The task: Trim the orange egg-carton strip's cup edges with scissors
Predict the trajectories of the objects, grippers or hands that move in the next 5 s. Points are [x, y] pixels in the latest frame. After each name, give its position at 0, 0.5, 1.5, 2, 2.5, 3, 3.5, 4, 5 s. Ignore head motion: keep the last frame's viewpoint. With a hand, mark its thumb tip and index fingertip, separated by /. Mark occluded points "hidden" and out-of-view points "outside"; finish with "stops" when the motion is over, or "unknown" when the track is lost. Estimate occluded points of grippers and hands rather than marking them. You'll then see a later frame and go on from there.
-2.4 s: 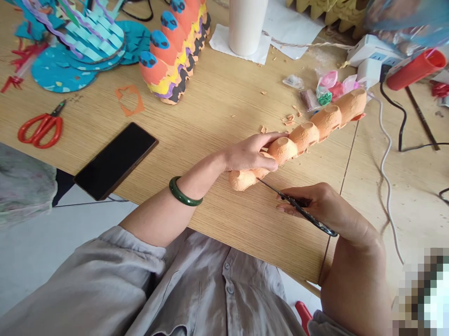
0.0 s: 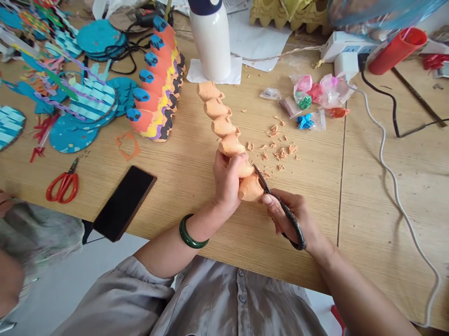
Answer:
orange egg-carton strip: [227, 136] [231, 137] [222, 125] [224, 128] [231, 132] [247, 137] [259, 143] [260, 147] [263, 156]
black-handled scissors: [276, 203] [275, 201] [279, 207] [276, 208] [285, 198] [288, 196] [293, 190] [298, 190] [295, 206]
left hand: [247, 152]/[240, 146] [250, 152]/[245, 145] [255, 150]/[219, 117] [255, 150]/[227, 125] [246, 147]/[242, 141] [260, 160]/[256, 143] [268, 164]/[268, 155] unknown
right hand: [257, 200]/[268, 215] [259, 199]/[268, 209] [261, 201]/[275, 217] [254, 202]/[274, 218] [267, 193]/[267, 195] [274, 188]/[270, 195] [272, 188]/[279, 180] [277, 183]/[278, 184] [279, 195]/[283, 204]

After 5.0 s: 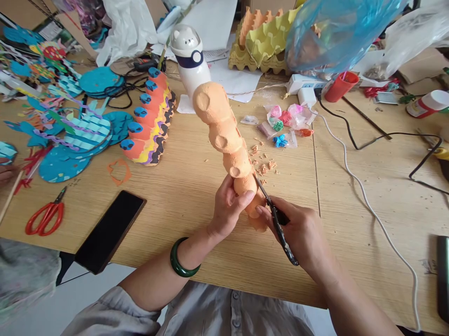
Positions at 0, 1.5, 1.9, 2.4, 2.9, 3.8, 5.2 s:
orange egg-carton strip: [241, 174] [240, 173] [240, 174] [241, 174] [242, 175] [234, 177] [241, 188]
black-handled scissors: [274, 217] [281, 207] [281, 205] [282, 208] [282, 211] [277, 204] hidden
left hand: [253, 189]/[252, 172] [243, 178]/[244, 182] [243, 178]/[244, 181] [246, 179]/[245, 183] [247, 180]/[248, 182] [231, 170]/[245, 175] [242, 182]/[243, 195]
right hand: [258, 207]/[266, 215] [261, 204]/[266, 211] [262, 203]/[266, 203] [260, 205]/[262, 210] [260, 207]/[270, 218] [262, 207]/[261, 199] unknown

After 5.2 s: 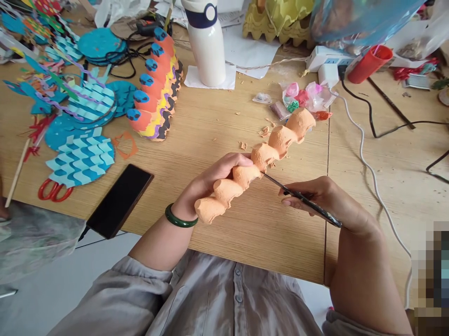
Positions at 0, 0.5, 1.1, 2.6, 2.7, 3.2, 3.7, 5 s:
orange egg-carton strip: [254, 165] [248, 153] [248, 151] [252, 157] [253, 157] [251, 154] [255, 157] [253, 161]
black-handled scissors: hidden [290, 185] [295, 191] [282, 188] [283, 188] [287, 190] [290, 201] [292, 207]
left hand: [255, 160]/[255, 173] [245, 146]/[260, 150] [250, 149]/[255, 149] [251, 154]/[256, 155] [253, 154]/[257, 154] [254, 154]/[253, 150] [265, 165]/[259, 146] [265, 163]/[258, 156]

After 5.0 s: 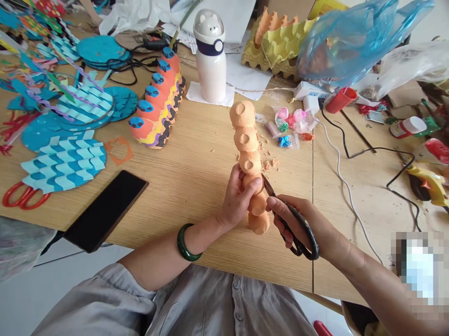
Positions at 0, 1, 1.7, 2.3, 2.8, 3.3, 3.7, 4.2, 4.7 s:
black-handled scissors: [286, 217] [280, 202] [290, 199] [272, 192] [273, 192] [280, 192] [277, 194] [275, 195] [272, 198]
left hand: [263, 176]/[256, 170] [259, 174]/[254, 171] [252, 166]/[256, 170] [254, 164]/[258, 174] [257, 171]/[267, 177] [257, 170]/[260, 171] [258, 170]/[260, 178] stops
right hand: [260, 200]/[279, 222] [254, 189]/[267, 209] [271, 185]/[274, 199] [268, 191]/[269, 183] [271, 190]/[268, 184] [272, 190]/[274, 185] [272, 192]/[272, 185] [270, 191]/[270, 186] [265, 193]/[266, 198]

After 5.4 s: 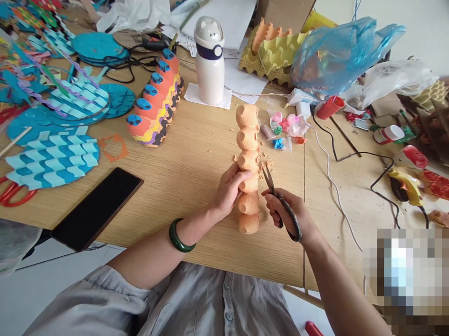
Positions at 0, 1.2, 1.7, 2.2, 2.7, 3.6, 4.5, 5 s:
orange egg-carton strip: [248, 172] [250, 174] [254, 177] [252, 175] [251, 176] [254, 180] stops
black-handled scissors: [279, 202] [270, 196] [271, 195] [282, 204] [286, 215] [284, 220] [280, 221] [275, 218]
left hand: [253, 171]/[256, 165] [251, 169]/[260, 175] [256, 173]/[264, 178] [256, 174]/[258, 172] [256, 174]/[255, 179] [260, 179]/[261, 179] [259, 180]/[261, 178] [256, 179]/[258, 174]
right hand: [264, 193]/[262, 198] [264, 195]/[263, 188] [268, 192]/[264, 190] [275, 191]/[269, 206] [270, 206]/[273, 220] [266, 212]/[277, 229] [263, 209]/[274, 228] [257, 210]/[272, 227]

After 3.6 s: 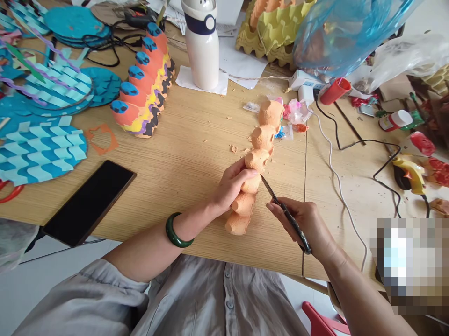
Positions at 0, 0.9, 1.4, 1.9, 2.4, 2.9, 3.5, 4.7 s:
black-handled scissors: [284, 211] [281, 212] [275, 209] [271, 207] [272, 208] [277, 208] [281, 214] [281, 202]
left hand: [259, 169]/[261, 169] [258, 170]/[260, 168] [255, 169]/[258, 165] [254, 169]/[254, 168] [253, 169]/[253, 171] [252, 165]/[249, 171] [257, 171]/[258, 168] [254, 166]/[262, 171]
right hand: [265, 203]/[277, 220] [263, 200]/[274, 220] [257, 201]/[272, 218] [254, 200]/[269, 214] [255, 198]/[273, 216] [269, 192]/[263, 209] [263, 204]/[273, 221] [270, 199]/[279, 200]

